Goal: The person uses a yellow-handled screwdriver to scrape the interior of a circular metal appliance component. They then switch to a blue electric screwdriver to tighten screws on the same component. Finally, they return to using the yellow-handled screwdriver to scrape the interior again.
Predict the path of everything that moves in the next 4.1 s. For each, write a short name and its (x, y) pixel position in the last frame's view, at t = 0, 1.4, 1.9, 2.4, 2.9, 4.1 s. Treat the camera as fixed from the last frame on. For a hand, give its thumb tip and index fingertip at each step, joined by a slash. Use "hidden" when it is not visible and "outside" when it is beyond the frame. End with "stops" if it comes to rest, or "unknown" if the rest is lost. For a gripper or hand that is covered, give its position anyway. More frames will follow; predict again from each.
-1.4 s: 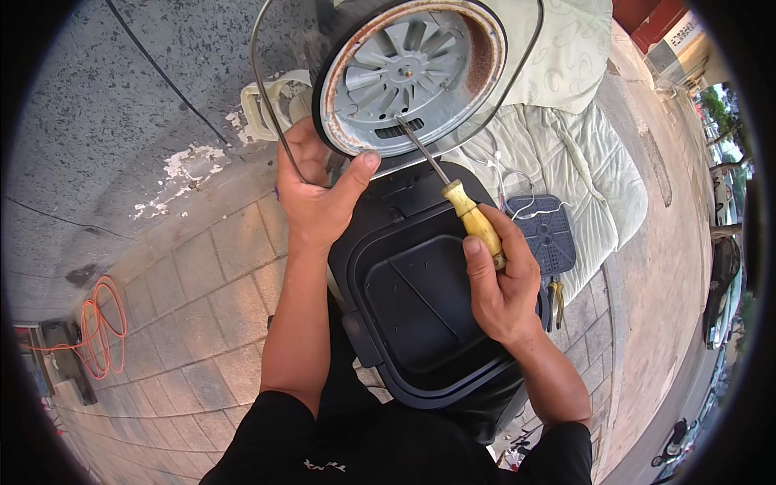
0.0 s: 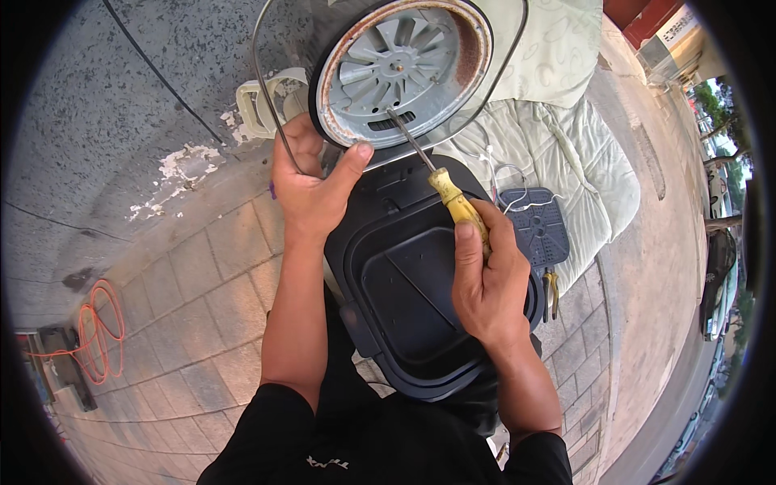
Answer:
yellow-handled screwdriver: (446, 187) (452, 181) (452, 180) (449, 185) (444, 182) (401, 125)
right hand: (457, 229)/(480, 201) (470, 202)/(476, 198) (466, 199)/(467, 198) (469, 198)/(453, 207) (455, 196)/(444, 216) (400, 130)/(410, 123)

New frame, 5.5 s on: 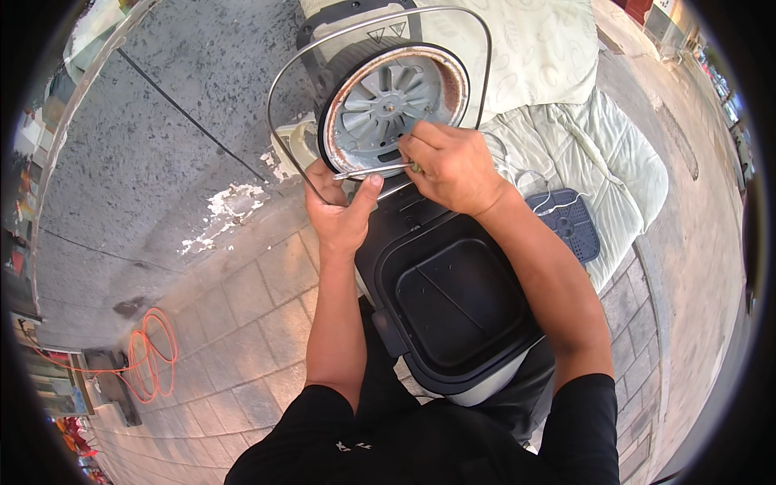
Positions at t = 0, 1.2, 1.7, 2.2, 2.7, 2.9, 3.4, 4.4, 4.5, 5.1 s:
yellow-handled screwdriver: (403, 166) (451, 191) (469, 208) (465, 206) (477, 160) (485, 138) (470, 116) (480, 109) (479, 108) (478, 103)
left hand: (378, 178)/(339, 150) (378, 175)/(337, 149) (364, 173)/(328, 150) (346, 162)/(307, 130) (364, 165)/(309, 124) (360, 165)/(310, 124) (359, 166)/(317, 123) stops
right hand: (410, 161)/(408, 148) (443, 186)/(450, 175) (463, 221)/(465, 197) (466, 221)/(465, 196) (487, 193)/(489, 161) (499, 172)/(501, 137) (484, 142)/(485, 119) (493, 144)/(502, 106) (491, 142)/(499, 102) (491, 134)/(511, 109)

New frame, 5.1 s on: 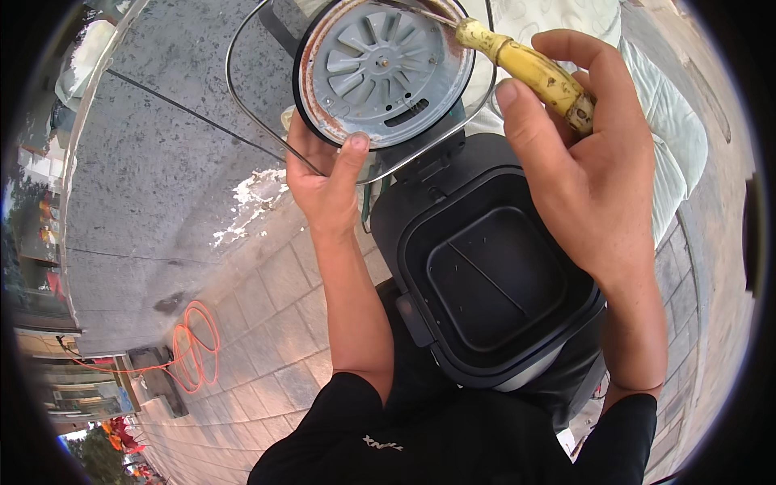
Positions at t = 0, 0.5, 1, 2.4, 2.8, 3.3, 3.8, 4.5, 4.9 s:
yellow-handled screwdriver: (487, 42) (483, 33) (489, 52) (434, 19) (417, 19) (434, 14) (429, 21) (508, 125) (513, 138)
right hand: (510, 79)/(531, 46) (527, 57)/(524, 66) (523, 54)/(498, 78) (410, 14)/(418, 5) (407, 18)/(417, 8) (398, 1)/(401, 24) (403, 9)/(410, 9) (492, 127)/(498, 120) (515, 158)/(516, 130)

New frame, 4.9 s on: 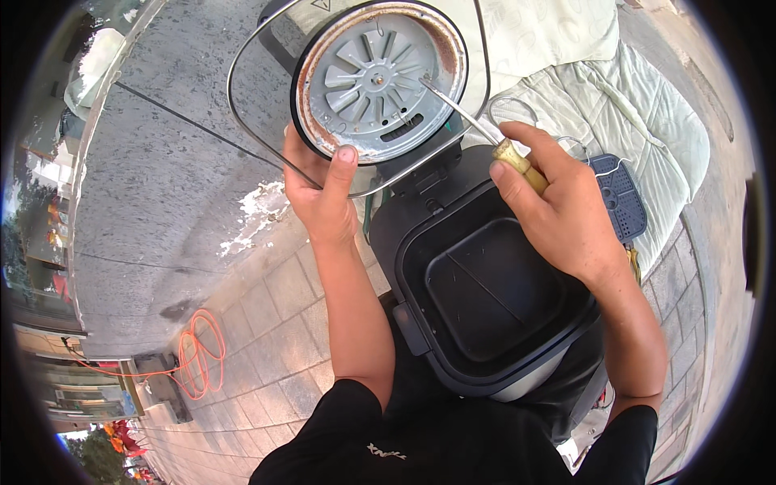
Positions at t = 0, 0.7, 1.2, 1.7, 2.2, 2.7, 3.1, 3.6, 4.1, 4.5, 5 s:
yellow-handled screwdriver: (504, 150) (489, 74) (478, 67) (478, 65) (451, 61) (471, 60) (462, 68) (469, 66) (468, 63) (481, 104) (521, 70)
right hand: (506, 170)/(509, 142) (522, 106)/(516, 74) (507, 92)/(505, 62) (502, 93)/(501, 59) (500, 104)/(470, 63) (503, 74)/(500, 77) (496, 79)/(499, 92) (481, 81)/(495, 68) (475, 65)/(491, 91) (490, 103)/(492, 135) (489, 63)/(485, 60)

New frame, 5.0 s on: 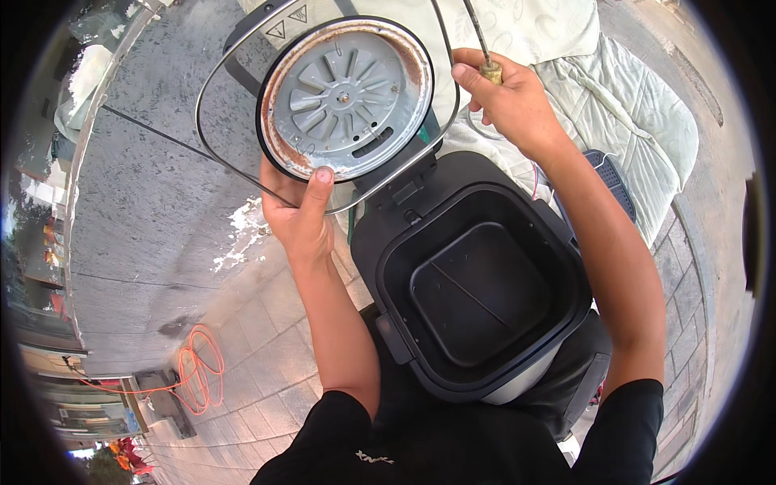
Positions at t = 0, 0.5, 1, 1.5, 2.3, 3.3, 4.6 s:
left hand: (325, 168)/(283, 135) (265, 192)/(269, 185) (268, 190)/(277, 190) (266, 191)/(276, 188) (267, 189)/(279, 185) stops

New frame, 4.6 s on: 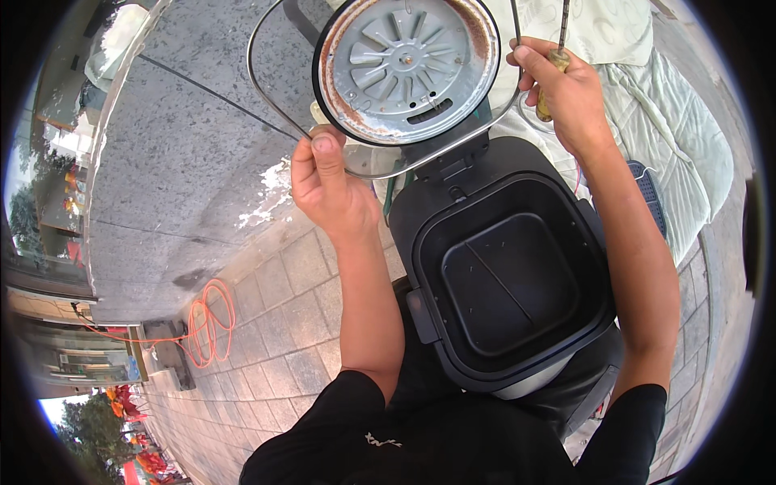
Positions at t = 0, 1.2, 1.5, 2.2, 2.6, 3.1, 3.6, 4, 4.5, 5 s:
yellow-handled screwdriver: (558, 61) (558, 61) (557, 63) (607, 134) (627, 232) (536, 213) (538, 207) (534, 227) hidden hidden
air fryer glass lid with round metal fan housing: (405, 61) (407, 60) (409, 62) (417, 114) hidden hidden hidden hidden hidden hidden
left hand: (323, 142)/(332, 137) (328, 137)/(327, 134) (331, 138)/(325, 130) (384, 125)/(337, 93) (385, 116)/(334, 83) (384, 121)/(339, 81) (390, 116)/(344, 78) (367, 134)/(331, 91) (431, 129)/(451, 143) (382, 130)/(421, 145)
right hand: (522, 52)/(514, 47) (522, 53)/(513, 47) (522, 55)/(513, 49) (584, 128)/(580, 130) (610, 238)/(600, 223) (515, 236)/(516, 235) (518, 239)/(515, 234) (505, 248)/(505, 233) (475, 195)/(477, 177) (460, 189)/(458, 173)

